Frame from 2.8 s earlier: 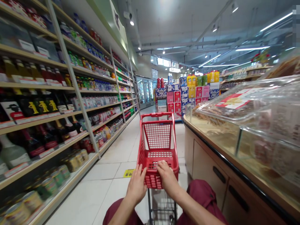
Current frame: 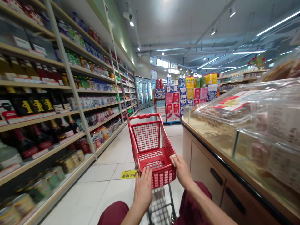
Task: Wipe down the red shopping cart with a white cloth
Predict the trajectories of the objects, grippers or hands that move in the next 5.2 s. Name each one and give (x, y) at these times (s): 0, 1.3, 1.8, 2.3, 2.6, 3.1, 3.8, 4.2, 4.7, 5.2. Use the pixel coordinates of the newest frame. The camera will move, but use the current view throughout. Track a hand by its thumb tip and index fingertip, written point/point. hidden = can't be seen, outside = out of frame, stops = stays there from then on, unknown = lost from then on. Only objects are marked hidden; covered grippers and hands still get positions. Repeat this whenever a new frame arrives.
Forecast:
red shopping cart: (151, 151) (157, 151) (158, 150) (158, 150) (159, 151) (158, 150) (158, 151) (159, 152) (158, 151) (157, 152)
white cloth: (173, 159) (172, 161) (169, 162) (158, 164) (173, 161) (173, 161) (165, 164) (164, 166) (167, 164) (171, 164)
left hand: (147, 186)/(151, 170) (148, 185)/(151, 169) (151, 184)/(154, 170) (152, 184)/(155, 169) (151, 184)/(154, 169) (153, 179)/(155, 167) (152, 183)/(154, 170) (156, 185)/(159, 170) (154, 185)/(156, 169) (152, 176)/(154, 174)
right hand: (172, 165)/(167, 159) (173, 169)/(167, 160) (172, 169)/(166, 161) (163, 172)/(158, 164) (173, 169)/(168, 161) (175, 169)/(168, 160) (171, 171)/(163, 163) (170, 172)/(163, 164) (173, 173)/(165, 165) (175, 169)/(169, 162)

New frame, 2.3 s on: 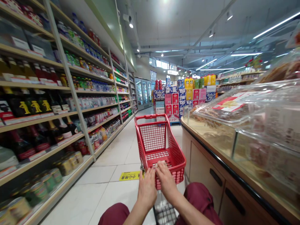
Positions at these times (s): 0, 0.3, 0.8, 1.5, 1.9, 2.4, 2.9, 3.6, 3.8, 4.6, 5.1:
red shopping cart: (158, 151) (159, 152) (159, 152) (158, 152) (159, 153) (158, 152) (157, 153) (150, 156) (146, 158) (143, 162) (143, 164)
white cloth: (158, 165) (173, 163) (173, 162) (165, 166) (164, 168) (167, 165) (171, 165) (170, 169) (173, 171) (175, 158) (167, 159)
left hand: (152, 185)/(155, 170) (151, 186)/(154, 170) (153, 180)/(156, 169) (152, 184)/(154, 171) (156, 186)/(159, 172) (154, 187)/(156, 171) (152, 178)/(154, 176) (160, 180)/(160, 165) (153, 172)/(155, 160) (145, 172)/(146, 157) (145, 173)/(146, 158)
right hand: (163, 173)/(158, 165) (174, 171)/(168, 162) (175, 170)/(168, 162) (171, 172)/(164, 164) (171, 173)/(164, 166) (173, 174)/(165, 166) (175, 170)/(169, 163) (174, 174)/(167, 170) (174, 170)/(169, 169) (179, 164)/(171, 156) (175, 162)/(168, 156)

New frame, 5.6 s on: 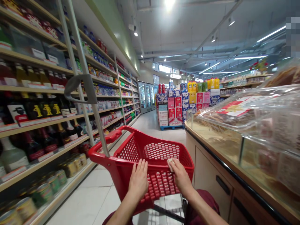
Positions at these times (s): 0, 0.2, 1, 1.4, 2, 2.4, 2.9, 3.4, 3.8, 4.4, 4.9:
red shopping cart: (148, 167) (148, 166) (151, 167) (151, 168) (153, 168) (154, 168) (154, 167) (155, 168) stops
white cloth: (170, 164) (173, 163) (169, 163) (165, 163) (164, 163) (150, 162) (155, 162) (157, 162) (163, 163) (161, 163) (166, 163)
left hand: (146, 178)/(147, 162) (148, 178)/(148, 162) (142, 178)/(143, 162) (135, 172)/(137, 159) (133, 173)/(135, 159) (134, 173)/(137, 159) (134, 173)/(137, 160) (136, 173)/(139, 160) (137, 173)/(140, 160) (138, 172)/(141, 160) (140, 172)/(142, 160)
right hand: (178, 172)/(169, 161) (178, 172)/(170, 161) (175, 172)/(166, 161) (171, 170)/(163, 160) (170, 172)/(161, 160) (160, 171)/(150, 160) (164, 172)/(155, 160) (165, 172)/(156, 160) (171, 171)/(162, 160) (168, 171)/(160, 161) (173, 169)/(165, 161)

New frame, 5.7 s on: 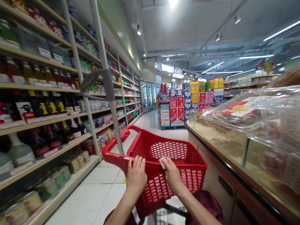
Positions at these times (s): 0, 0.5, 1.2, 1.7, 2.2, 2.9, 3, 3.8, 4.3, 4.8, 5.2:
white cloth: (163, 162) (166, 161) (170, 161) (170, 162) (170, 162) (170, 162) (170, 162) (176, 162) (185, 162) (198, 162) (182, 161)
right hand: (170, 169)/(161, 160) (173, 168)/(165, 159) (176, 168)/(169, 160) (177, 169)/(169, 160) (177, 170)/(169, 160) (177, 171)/(169, 160) (177, 171)/(169, 160) (182, 167)/(174, 159) (190, 168)/(182, 160) (199, 166)/(192, 159) (190, 169)/(182, 160)

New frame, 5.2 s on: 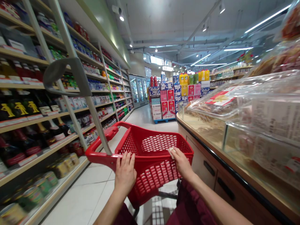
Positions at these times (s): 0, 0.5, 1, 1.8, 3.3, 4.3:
red shopping cart: (145, 160) (148, 159) (148, 161) (145, 162) (149, 160) (152, 159)
white cloth: (171, 152) (169, 152) (155, 154) (105, 138) (125, 170) (156, 169)
left hand: (132, 167)/(134, 155) (132, 168)/(134, 155) (114, 166)/(116, 154) (100, 169)/(104, 153) (101, 170)/(103, 153) (135, 168)/(138, 153)
right hand: (178, 159)/(170, 151) (174, 160)/(165, 151) (159, 161)/(150, 153) (113, 143)/(103, 137) (132, 178)/(122, 176) (161, 175)/(154, 169)

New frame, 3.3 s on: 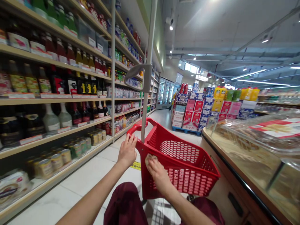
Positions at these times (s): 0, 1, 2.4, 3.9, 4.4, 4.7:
white cloth: (150, 159) (175, 172) (211, 174) (186, 166) (176, 159) (168, 163)
left hand: (133, 151)/(137, 138) (158, 162)/(163, 151) (167, 169)/(169, 155) (166, 170)/(170, 157) (160, 163)/(163, 150) (157, 162)/(161, 150)
right hand: (153, 170)/(147, 164) (179, 180)/(174, 171) (217, 192)/(209, 177) (192, 178)/(186, 167) (181, 172)/(176, 163) (174, 173)/(168, 163)

